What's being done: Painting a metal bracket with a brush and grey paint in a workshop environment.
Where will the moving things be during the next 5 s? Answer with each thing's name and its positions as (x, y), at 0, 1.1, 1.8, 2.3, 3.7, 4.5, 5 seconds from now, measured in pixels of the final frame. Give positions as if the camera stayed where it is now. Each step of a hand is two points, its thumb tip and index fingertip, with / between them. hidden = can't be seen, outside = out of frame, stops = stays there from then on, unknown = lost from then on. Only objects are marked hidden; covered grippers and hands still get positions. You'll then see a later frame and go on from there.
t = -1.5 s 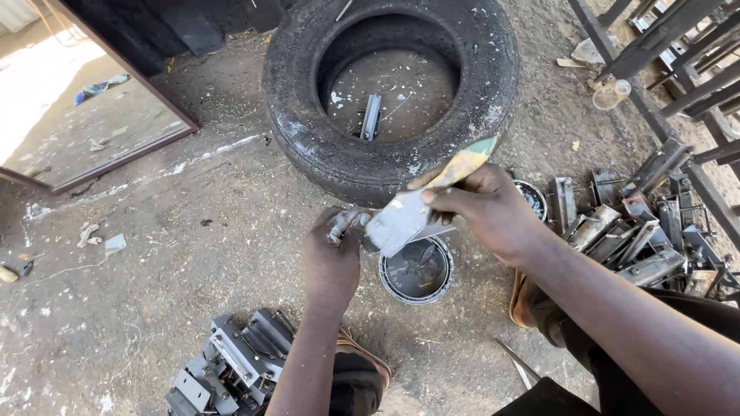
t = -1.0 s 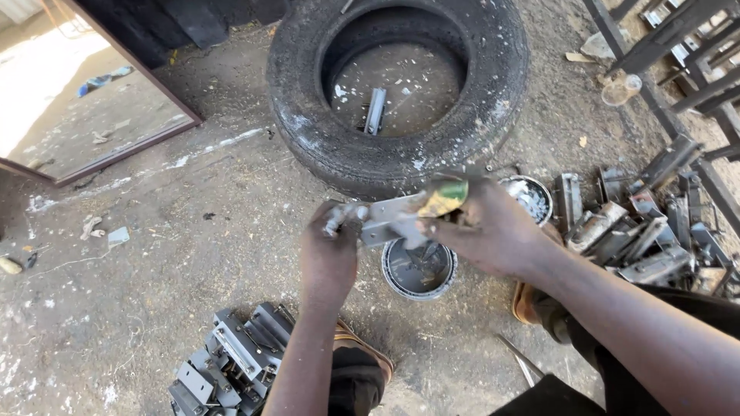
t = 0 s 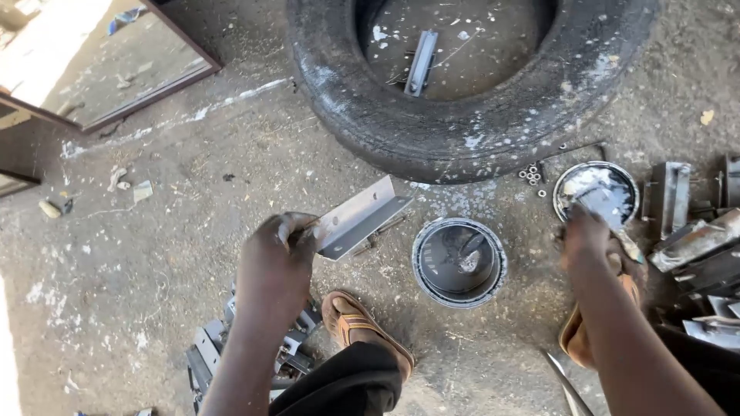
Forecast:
paintbrush with green-tipped handle: (613, 225) (622, 258) stops
grey metal angle bracket: (358, 220) (298, 252) (456, 270) (428, 282) (457, 295) (431, 303) (428, 316)
clamp plate with two long bolts: hidden (428, 169) (507, 180) (481, 183) (469, 178) (485, 199) (478, 212)
left hand: (320, 232)/(317, 230) (243, 261)/(255, 246) (358, 271)/(372, 232) (326, 281)/(350, 244) (358, 289)/(387, 269) (325, 288)/(354, 278) (329, 288)/(358, 283)
right hand: (575, 209)/(568, 212) (441, 161)/(434, 153) (530, 173)/(501, 173) (503, 175)/(488, 177) (486, 168)/(486, 190) (500, 185)/(508, 212) (489, 193)/(505, 220)

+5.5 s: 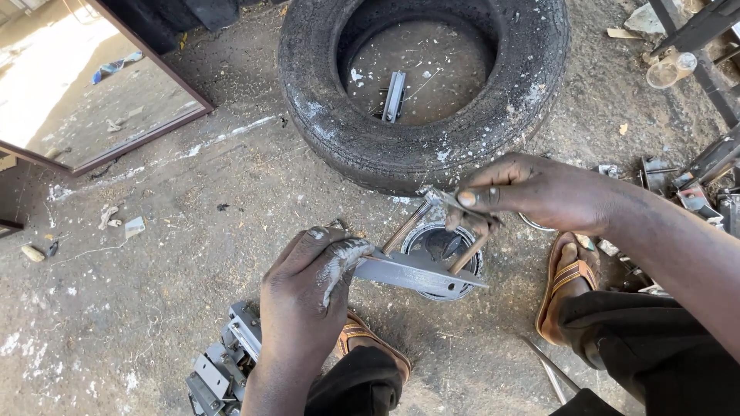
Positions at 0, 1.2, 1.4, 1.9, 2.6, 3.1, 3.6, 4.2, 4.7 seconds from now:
grey metal angle bracket: (416, 273) (438, 270) (441, 276) (438, 283) (428, 279) (430, 257) (434, 253) (442, 252) (443, 261)
clamp plate with two long bolts: (453, 214) (462, 207) (461, 206) (465, 212) (466, 215) (466, 190) (467, 182) (474, 180) (481, 184)
left hand: (345, 261)/(369, 240) (360, 254)/(388, 242) (362, 257)/(385, 243) (356, 267)/(379, 242) (350, 264)/(372, 236) (362, 228)/(363, 224) (373, 223)/(379, 204) (386, 219)/(395, 210) (376, 245)/(383, 223)
right hand: (463, 198)/(456, 229) (438, 186)/(444, 208) (436, 178)/(476, 202) (449, 188)/(468, 206) (476, 210)/(443, 188) (460, 170)/(424, 169) (458, 166)/(457, 169) (465, 164)/(447, 176) (475, 170)/(438, 174)

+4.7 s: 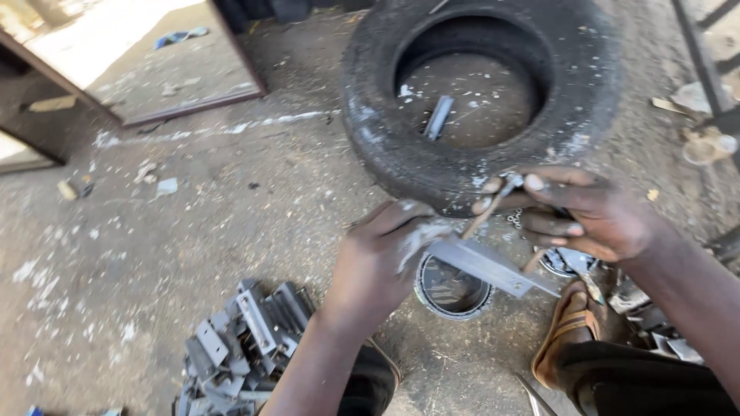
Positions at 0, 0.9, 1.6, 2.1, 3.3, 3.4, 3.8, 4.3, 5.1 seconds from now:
grey metal angle bracket: (486, 266) (452, 267) (447, 259) (442, 253) (475, 268) (470, 265) (465, 273) (453, 268) (446, 215)
clamp plate with two long bolts: (531, 206) (479, 221) (457, 222) (457, 208) (486, 226) (494, 223) (488, 236) (489, 250) (476, 223)
left hand: (424, 241)/(438, 221) (411, 230)/(412, 223) (387, 215)/(395, 212) (383, 215)/(388, 211) (422, 226)/(424, 219) (420, 238)/(419, 212) (427, 242)/(431, 232) (432, 236)/(431, 228) (426, 216)/(414, 217)
right hand: (528, 193)/(492, 190) (494, 232)/(485, 208) (504, 315)/(479, 224) (508, 272)/(474, 205) (497, 227)/(478, 225) (508, 219)/(488, 219) (498, 236)/(484, 224) (494, 252)/(482, 234) (476, 220)/(470, 221)

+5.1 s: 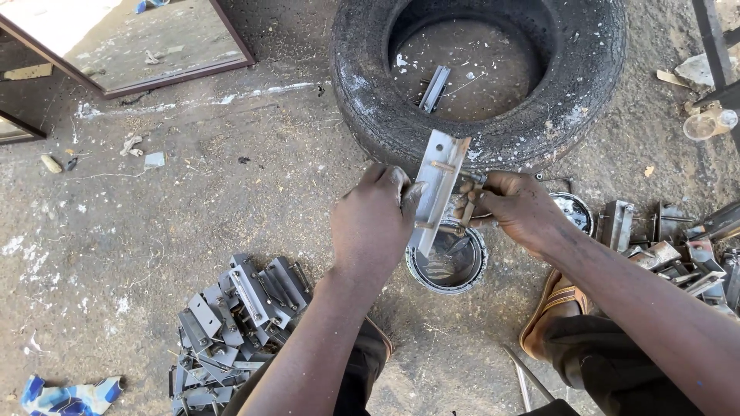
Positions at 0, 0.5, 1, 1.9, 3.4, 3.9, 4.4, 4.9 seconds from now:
paintbrush with green-tipped handle: (582, 258) (582, 258) (582, 258) (582, 258) (575, 246) (576, 240) (607, 236) (573, 249)
grey metal angle bracket: (437, 191) (446, 169) (439, 206) (420, 239) (370, 160) (389, 177) (381, 147) (380, 133)
clamp plate with two long bolts: (468, 199) (481, 183) (484, 205) (440, 213) (382, 136) (405, 145) (391, 122) (394, 102)
round paint can lid: (567, 216) (567, 216) (567, 216) (567, 216) (567, 216) (567, 216) (570, 240) (533, 249)
left hand: (416, 191)/(403, 192) (421, 208)/(413, 176) (433, 241)/(422, 187) (430, 255)/(386, 224) (357, 168)/(350, 203) (371, 169)/(387, 179) (370, 147)/(384, 164) (365, 134)/(380, 165)
right hand: (468, 196)/(462, 198) (483, 177)/(475, 174) (479, 197)/(478, 197) (502, 192)/(499, 186) (574, 262)/(575, 264) (572, 252)/(596, 254) (610, 231)/(614, 243) (579, 249)/(585, 247)

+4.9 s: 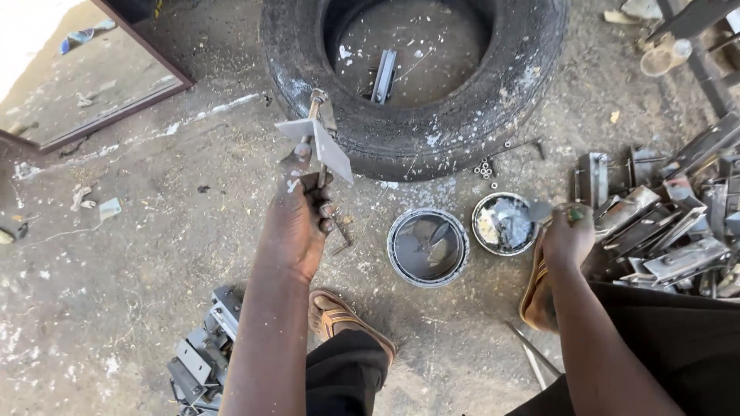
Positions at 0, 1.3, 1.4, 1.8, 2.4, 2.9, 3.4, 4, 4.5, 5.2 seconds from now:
paintbrush with green-tipped handle: (553, 213) (471, 194) (463, 188) (436, 183) (425, 186) (435, 187) (545, 148) (489, 179) (488, 182) (539, 153)
grey metal angle bracket: (316, 144) (328, 173) (333, 173) (331, 178) (336, 173) (346, 176) (359, 215) (363, 207) (355, 211) (397, 258)
clamp plate with two long bolts: (323, 109) (335, 139) (341, 139) (348, 141) (345, 137) (362, 134) (386, 191) (393, 171) (384, 176) (425, 233)
left hand: (298, 150)/(326, 178) (307, 171)/(336, 197) (309, 172)/(338, 197) (297, 169)/(341, 196) (310, 169)/(351, 201) (315, 175)/(350, 189) (307, 230)/(359, 203) (340, 225)/(357, 189) (315, 217)/(352, 187) (408, 283)/(375, 217)
right hand: (558, 212)/(564, 209) (495, 187)/(480, 198) (489, 176)/(467, 186) (454, 178)/(439, 183) (445, 186)/(434, 181) (445, 183)/(437, 183) (575, 133)/(559, 147) (510, 160)/(505, 174) (505, 164)/(493, 174) (549, 151)/(574, 141)

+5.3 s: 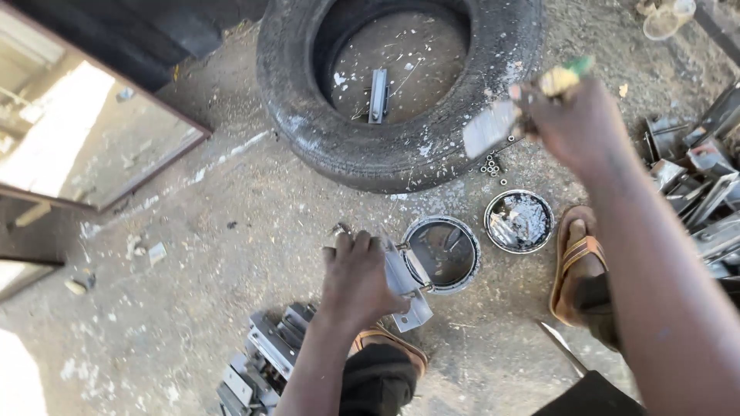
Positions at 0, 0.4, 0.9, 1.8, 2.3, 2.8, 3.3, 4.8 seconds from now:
paintbrush with green-tipped handle: (526, 107) (467, 163) (455, 189) (446, 191) (448, 198) (448, 184) (447, 198) (529, 234)
grey metal angle bracket: (405, 283) (425, 268) (456, 275) (451, 266) (450, 268) (451, 270) (442, 271) (293, 243)
clamp plate with two long bolts: (416, 266) (441, 264) (464, 262) (462, 255) (461, 263) hidden hidden (302, 222)
left hand: (411, 305)/(378, 253) (415, 295)/(409, 249) (437, 297)/(439, 253) (440, 291)/(435, 249) (439, 298)/(434, 251) (437, 297)/(436, 254) (425, 291)/(427, 245) (326, 252)/(267, 239)
right hand: (526, 99)/(523, 118) (449, 162)/(460, 159) (447, 179)/(471, 185) (434, 189)/(451, 195) (435, 187)/(451, 171) (436, 188)/(451, 180) (453, 202)/(457, 195) (506, 169)/(514, 157)

